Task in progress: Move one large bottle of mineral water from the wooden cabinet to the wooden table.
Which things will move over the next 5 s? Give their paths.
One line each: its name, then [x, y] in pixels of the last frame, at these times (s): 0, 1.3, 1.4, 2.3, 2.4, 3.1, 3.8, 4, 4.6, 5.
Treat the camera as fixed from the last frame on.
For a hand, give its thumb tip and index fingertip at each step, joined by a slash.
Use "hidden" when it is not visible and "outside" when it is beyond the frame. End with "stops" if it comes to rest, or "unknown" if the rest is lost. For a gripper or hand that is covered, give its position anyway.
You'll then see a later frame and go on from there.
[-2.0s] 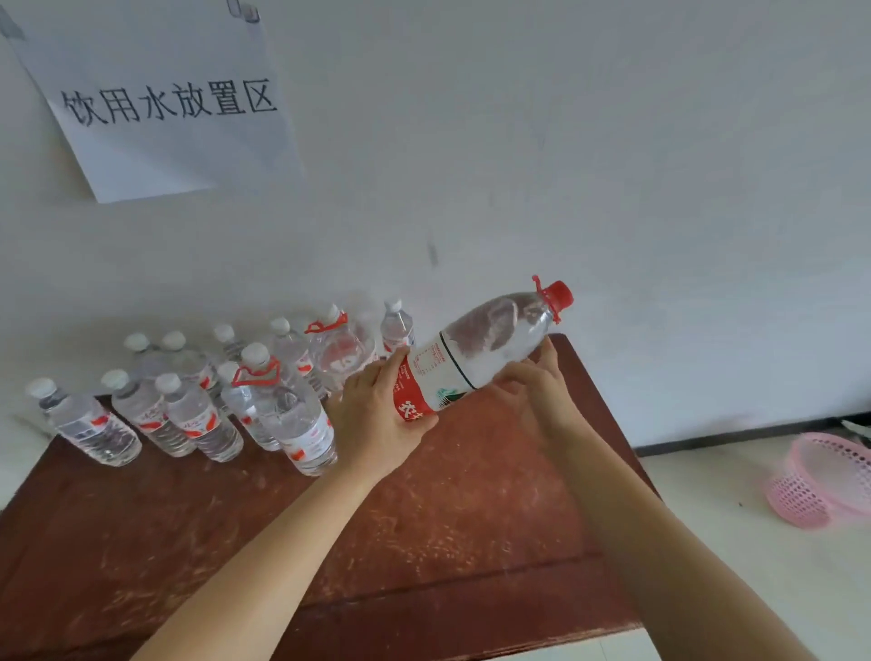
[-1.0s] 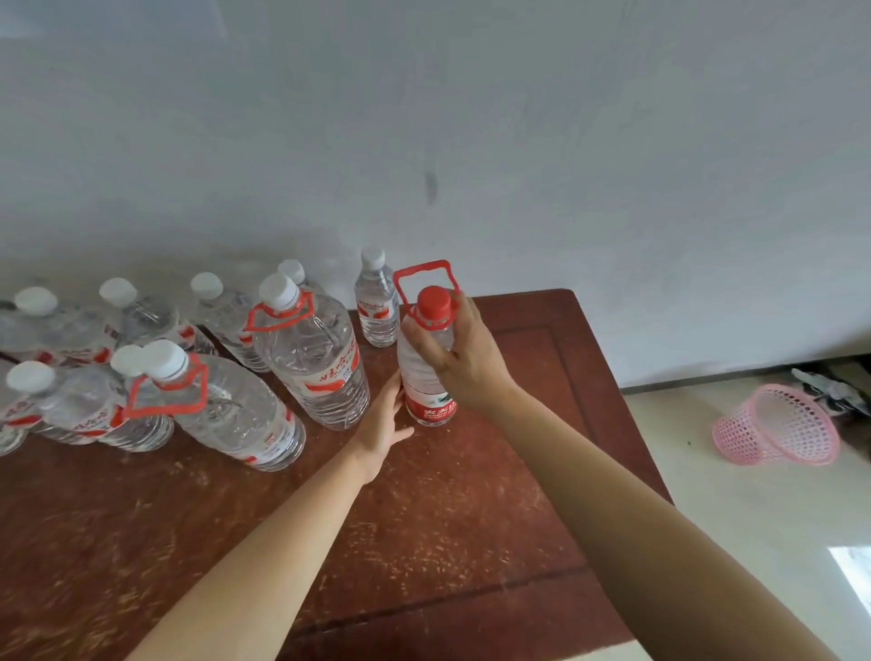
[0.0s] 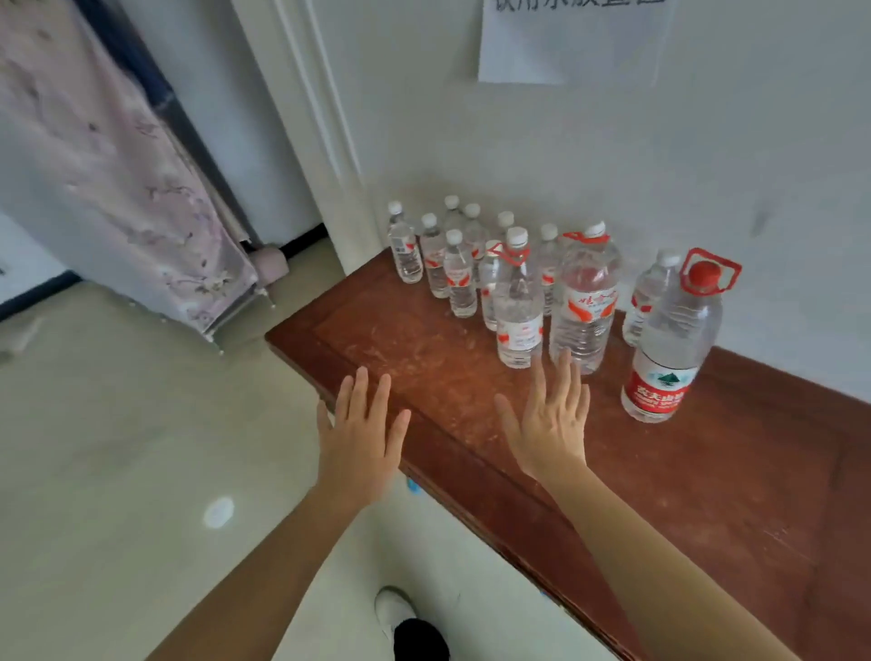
right hand: [500, 396]/[538, 355] outside outside unknown

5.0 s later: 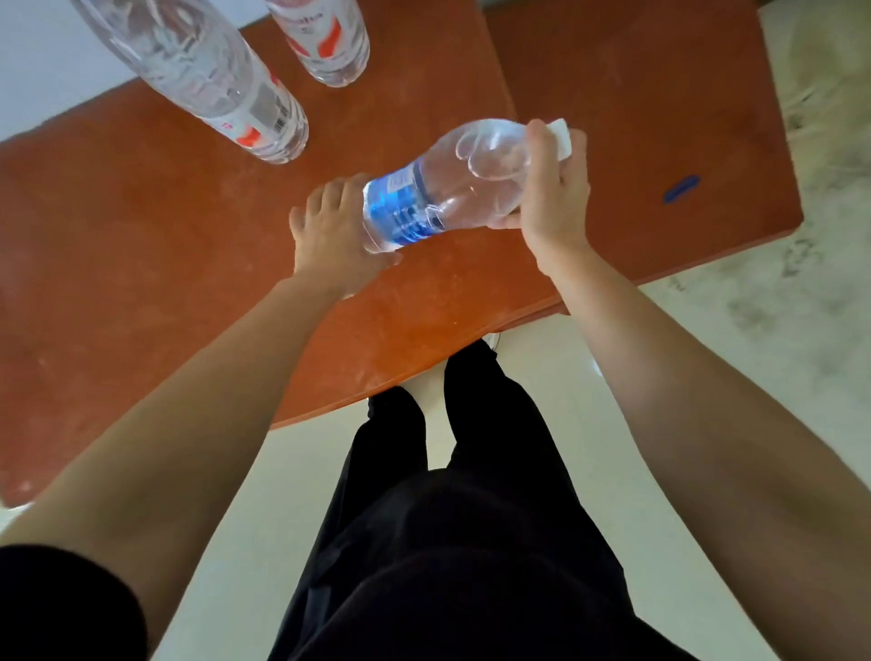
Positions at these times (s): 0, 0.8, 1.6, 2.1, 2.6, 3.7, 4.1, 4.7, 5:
large water bottle with blue label: [456, 184] [383, 242] [205, 326] outside hidden outside outside outside outside
left hand: [399, 252]/[364, 173] [357, 298]/[318, 210] [184, 430]/[72, 373] unknown
right hand: [527, 126]/[528, 139] [414, 262]/[376, 193] [244, 332]/[125, 288] unknown

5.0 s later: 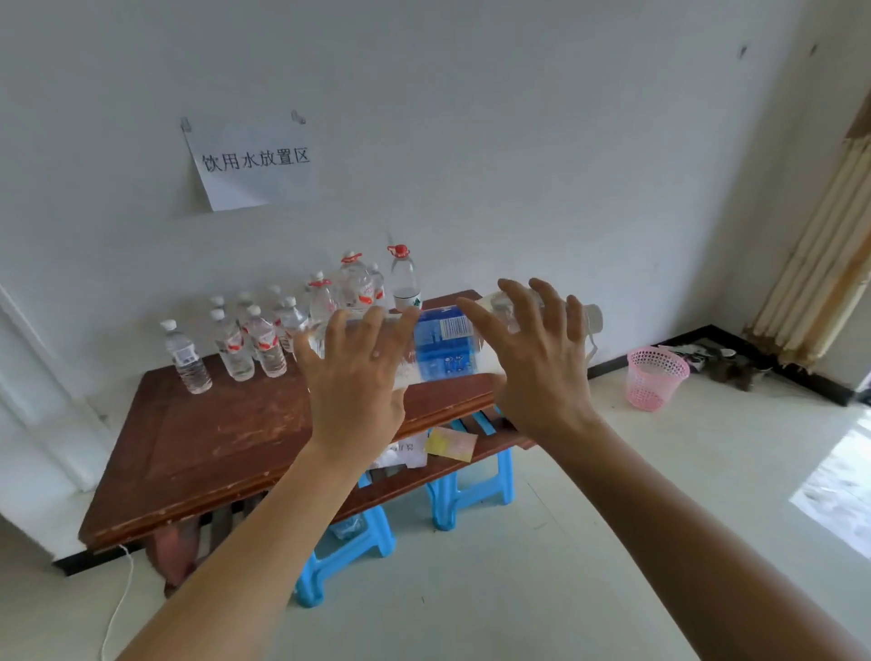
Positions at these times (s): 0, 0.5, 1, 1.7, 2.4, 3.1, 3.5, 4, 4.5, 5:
large water bottle with blue label: [449, 341] [496, 254] [476, 265] [415, 290] [419, 289] hidden hidden hidden hidden hidden
left hand: [392, 388]/[399, 308] [465, 289]/[463, 243] [466, 298]/[449, 276] [428, 324]/[414, 313] [388, 317]/[372, 314] [110, 607]/outside unknown
right hand: [489, 376]/[471, 296] [517, 273]/[530, 211] [484, 241]/[485, 252] [402, 273]/[410, 270] [421, 290]/[427, 278] [197, 455]/[151, 425] unknown

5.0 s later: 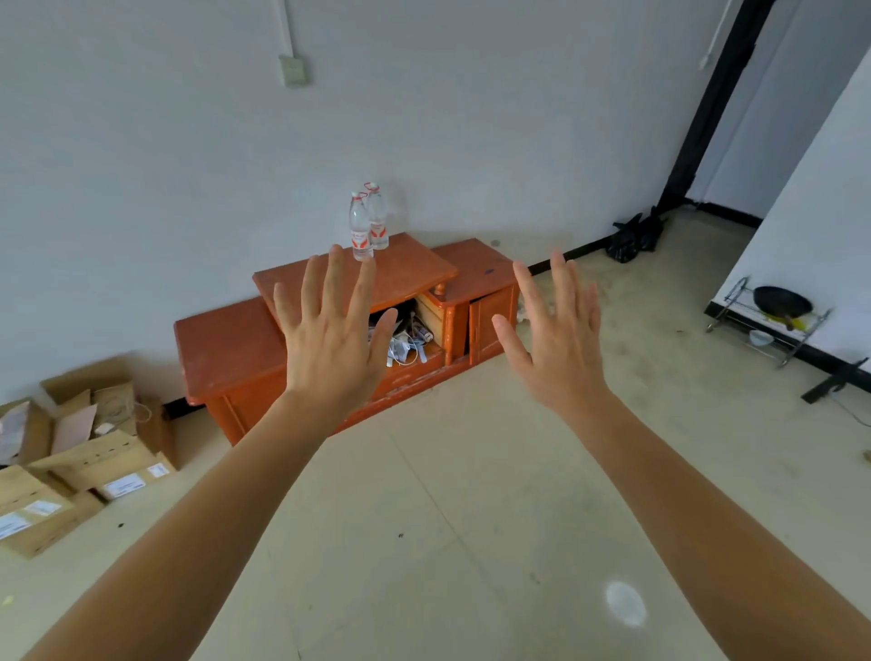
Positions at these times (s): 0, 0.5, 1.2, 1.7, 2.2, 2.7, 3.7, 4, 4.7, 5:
large water bottle with white cap and red handle: [361, 229] [361, 229] [361, 229] [361, 229] [361, 228] [399, 252] [397, 281] [399, 300] [269, 270] [203, 307]
left hand: [387, 310]/[363, 264] [410, 212]/[396, 189] [370, 186]/[352, 169] [368, 203]/[345, 186] [360, 222]/[335, 207] [387, 241]/[376, 233] [390, 261]/[381, 252] [397, 278]/[381, 269] [298, 260]/[274, 237] [266, 293]/[235, 251]
right hand: [502, 314]/[523, 262] [464, 215]/[473, 189] [404, 180]/[407, 161] [379, 183]/[379, 166] [353, 197]/[352, 196] [408, 212]/[411, 215] [408, 261]/[399, 248] [413, 272]/[398, 263] [303, 237]/[275, 217] [240, 269]/[207, 220]

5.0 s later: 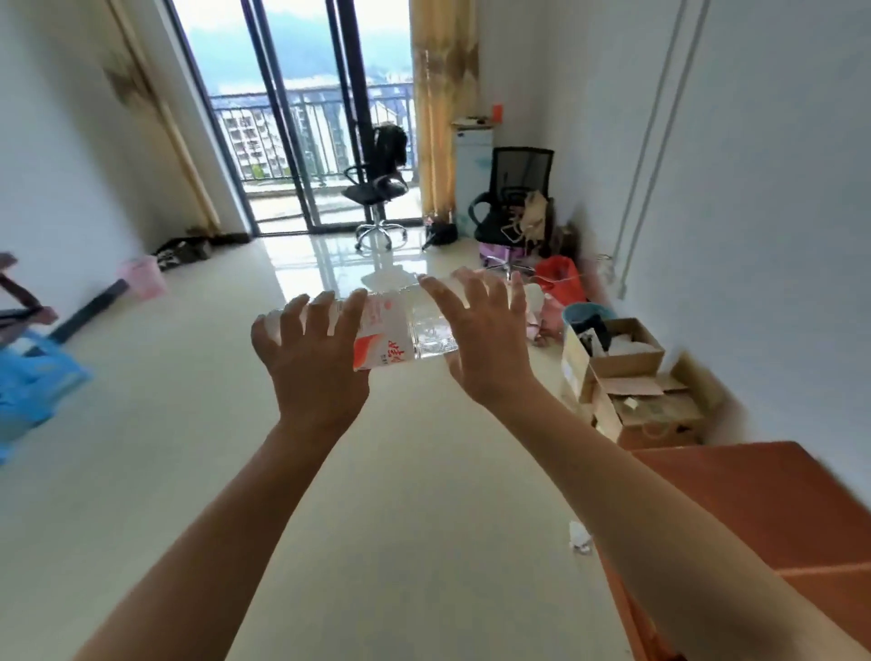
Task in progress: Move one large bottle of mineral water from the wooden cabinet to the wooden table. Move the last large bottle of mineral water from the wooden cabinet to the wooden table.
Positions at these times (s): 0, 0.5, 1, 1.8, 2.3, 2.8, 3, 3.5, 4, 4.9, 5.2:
large water bottle with white cap and red handle: [408, 324] [249, 257] [90, 238] outside outside outside outside outside outside outside outside
left hand: [357, 349]/[346, 292] [225, 283]/[199, 229] [69, 259]/[36, 209] outside outside outside outside outside outside outside outside
right hand: [460, 346]/[430, 273] [293, 255]/[259, 211] [132, 240]/[88, 191] outside outside outside outside outside outside outside outside

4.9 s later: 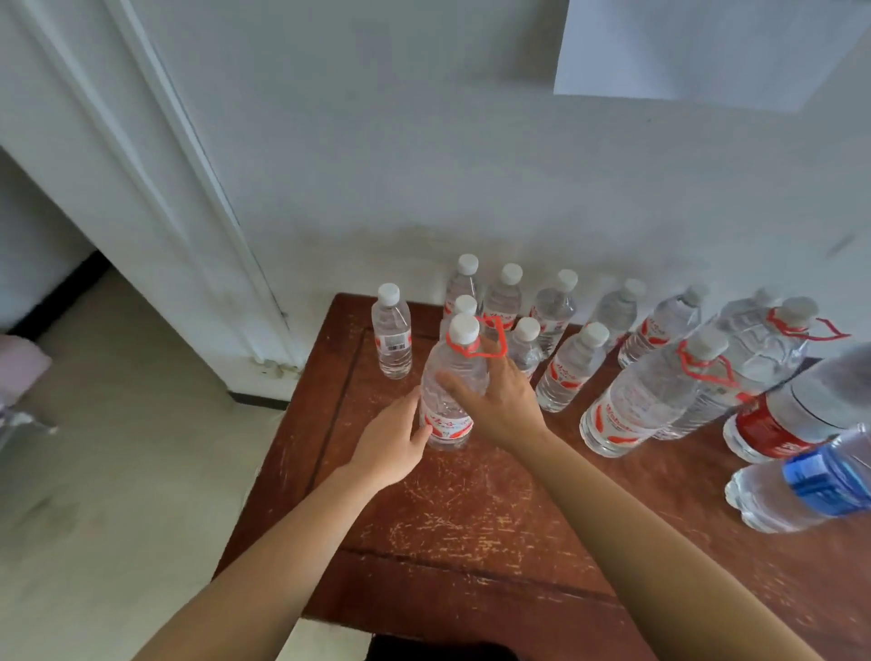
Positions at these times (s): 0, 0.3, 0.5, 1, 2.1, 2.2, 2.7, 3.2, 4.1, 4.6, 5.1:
left hand: [433, 423]/[427, 382] [394, 454]/[373, 414] [223, 651]/[182, 608] unknown
right hand: [439, 370]/[473, 335] [481, 400]/[475, 372] [375, 500]/[369, 449] unknown

